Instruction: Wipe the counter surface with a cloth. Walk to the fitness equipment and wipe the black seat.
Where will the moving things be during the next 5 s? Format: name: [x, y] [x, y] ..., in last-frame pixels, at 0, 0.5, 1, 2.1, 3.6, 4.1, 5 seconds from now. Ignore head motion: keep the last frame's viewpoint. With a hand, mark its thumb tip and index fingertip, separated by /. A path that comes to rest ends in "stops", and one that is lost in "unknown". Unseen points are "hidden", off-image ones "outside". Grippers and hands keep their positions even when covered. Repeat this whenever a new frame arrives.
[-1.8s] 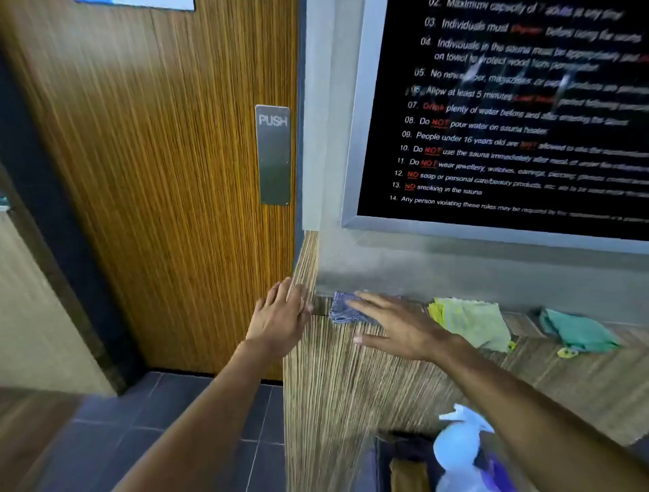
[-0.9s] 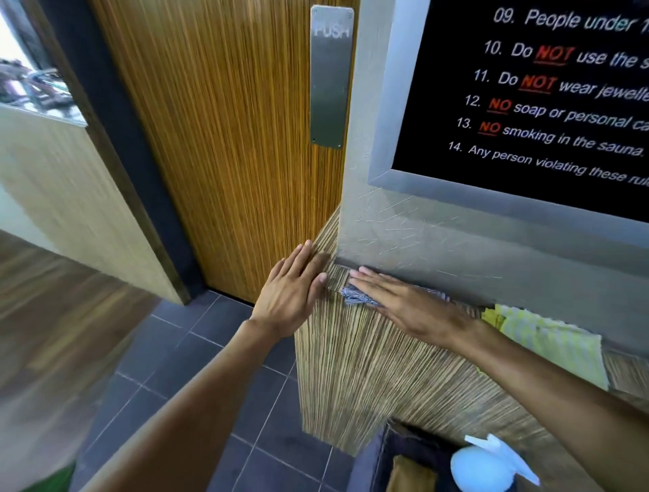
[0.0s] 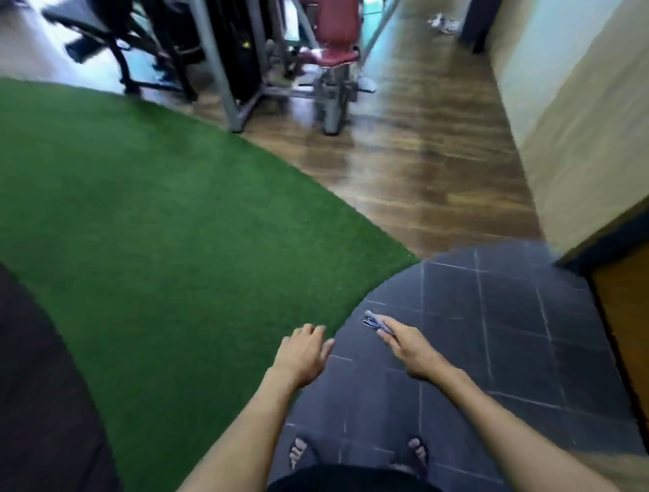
small folded grey cloth: [376, 324] [150, 320] outside outside outside outside outside
left hand: [332, 341]/[323, 330] [115, 347]/[112, 345] outside outside outside outside outside
right hand: [379, 335]/[369, 319] [146, 324]/[139, 315] outside outside outside outside outside

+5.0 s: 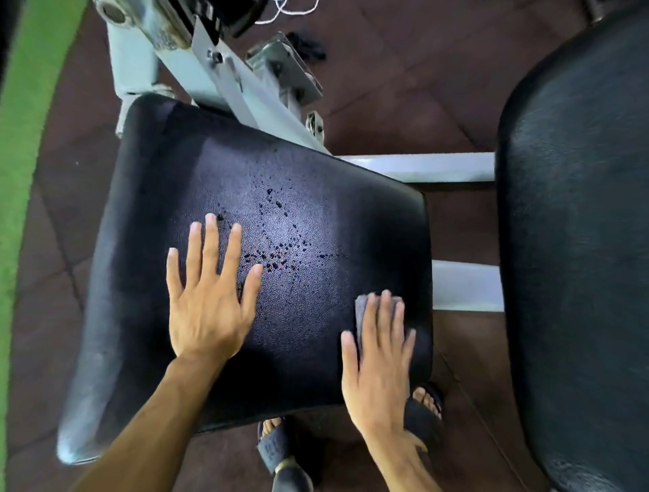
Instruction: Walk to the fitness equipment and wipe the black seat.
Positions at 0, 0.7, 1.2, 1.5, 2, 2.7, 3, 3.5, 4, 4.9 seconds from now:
small folded grey cloth: [375, 325] [349, 354] [277, 288] [352, 223] [319, 326] [254, 268] [264, 220] [166, 224] [161, 265] [305, 332]
left hand: [253, 268]/[228, 228] [242, 267]/[227, 229] [229, 264]/[208, 227] [227, 263]/[209, 228] [212, 265]/[198, 229] [233, 262]/[209, 226] [305, 209]/[283, 175] [222, 230]/[187, 197] [201, 266]/[175, 229] [254, 281]/[243, 243]
right hand: [349, 333]/[373, 298] [338, 356]/[342, 314] [267, 307]/[260, 266] [335, 217]/[341, 186] [311, 346]/[301, 306] [327, 238]/[336, 211] [344, 248]/[360, 216] [343, 250]/[360, 217] [345, 251]/[361, 217] [302, 330]/[329, 290]

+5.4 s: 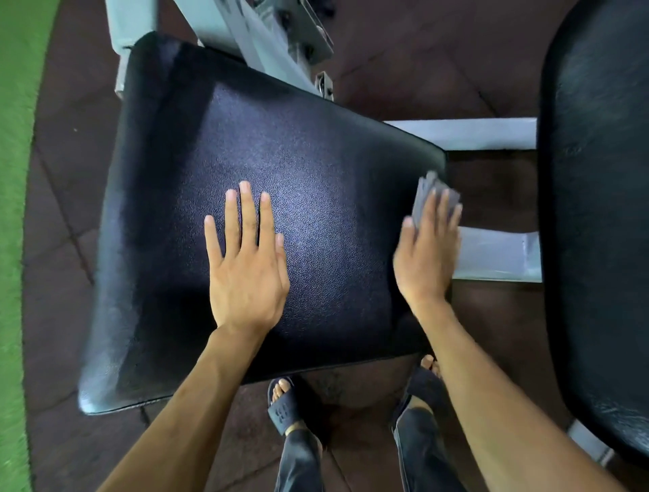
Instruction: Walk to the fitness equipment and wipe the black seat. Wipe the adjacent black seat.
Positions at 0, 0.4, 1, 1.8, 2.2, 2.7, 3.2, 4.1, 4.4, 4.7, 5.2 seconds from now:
small folded grey cloth: [433, 211] [381, 262] [378, 249] outside outside hidden hidden hidden outside hidden hidden
left hand: [273, 237]/[254, 197] [273, 238]/[256, 197] [273, 239]/[256, 199] outside outside unknown
right hand: [412, 221]/[436, 198] [364, 293]/[374, 250] [373, 262]/[388, 227] outside outside unknown

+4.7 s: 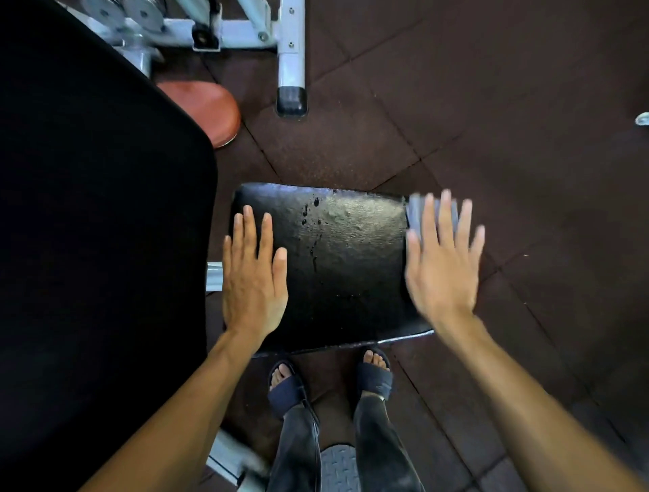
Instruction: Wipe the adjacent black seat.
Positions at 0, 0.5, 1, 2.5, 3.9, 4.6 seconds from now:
small folded grey cloth: [433, 225] [396, 275] [324, 287] [369, 285] [413, 278] [646, 460]
left hand: [275, 250]/[260, 217] [268, 247]/[260, 216] [267, 247]/[261, 216] [397, 273]/[379, 238] [304, 260]/[290, 224] [632, 474]/[581, 401]
right hand: [410, 225]/[429, 194] [391, 297]/[386, 257] [323, 296]/[327, 250] [430, 256]/[438, 221] [380, 283]/[403, 246] outside

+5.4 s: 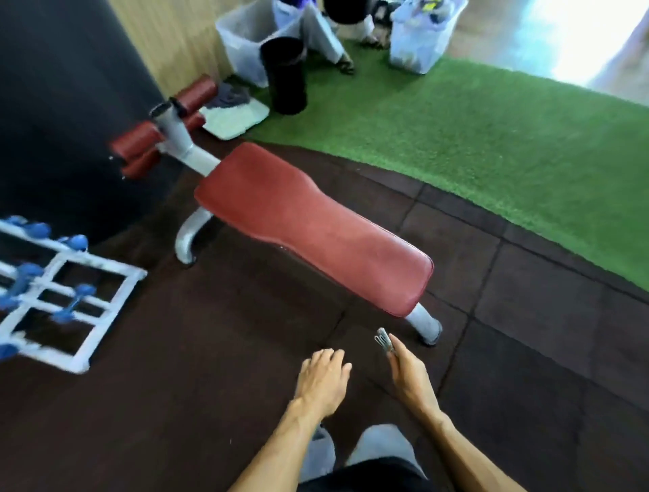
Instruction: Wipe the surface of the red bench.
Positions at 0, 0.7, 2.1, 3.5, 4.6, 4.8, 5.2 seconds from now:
small folded grey cloth: [384, 341] [400, 276] [379, 235] [308, 234] [246, 209] [278, 178] [245, 197]
left hand: [348, 359]/[342, 350] [367, 254]/[366, 249] [334, 224]/[340, 214] [276, 191]/[282, 180] [233, 173]/[239, 163] [232, 172]/[238, 162] [221, 169]/[226, 159]
right hand: [388, 349]/[384, 331] [397, 279]/[404, 272] [368, 232]/[383, 227] [300, 237]/[305, 225] [244, 210]/[247, 198] [270, 178]/[280, 169] [241, 198]/[245, 186]

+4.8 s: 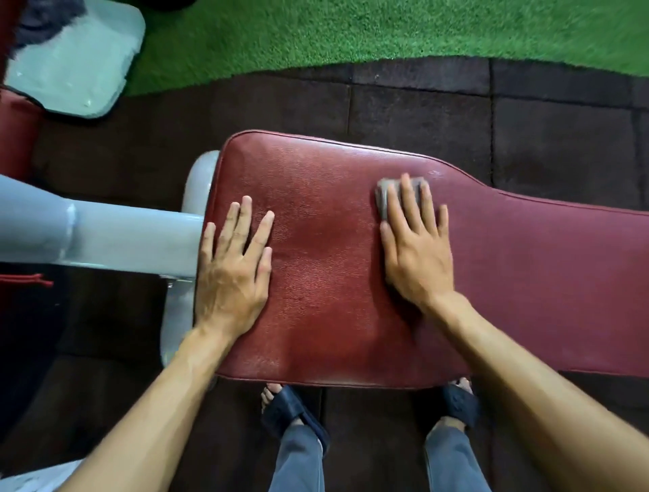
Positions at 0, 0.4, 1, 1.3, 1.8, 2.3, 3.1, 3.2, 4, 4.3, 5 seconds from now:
small folded grey cloth: [402, 210] [343, 302] [280, 281] [265, 202] [309, 242] [372, 276] [516, 255] [508, 223] [628, 338] outside outside
left hand: [262, 250]/[262, 210] [225, 253]/[216, 215] [287, 266]/[267, 226] [289, 200]/[280, 160] [319, 240]/[317, 199] [401, 279]/[388, 238] [332, 237]/[317, 198] [333, 237]/[315, 197] [553, 259]/[545, 226] [648, 261]/[646, 231] outside
right hand: [376, 217]/[385, 179] [342, 314]/[330, 275] [355, 264]/[361, 226] [372, 274]/[381, 235] [377, 272]/[383, 234] [433, 278]/[434, 245] [501, 253]/[528, 224] [474, 221]/[503, 196] [642, 329]/outside outside outside

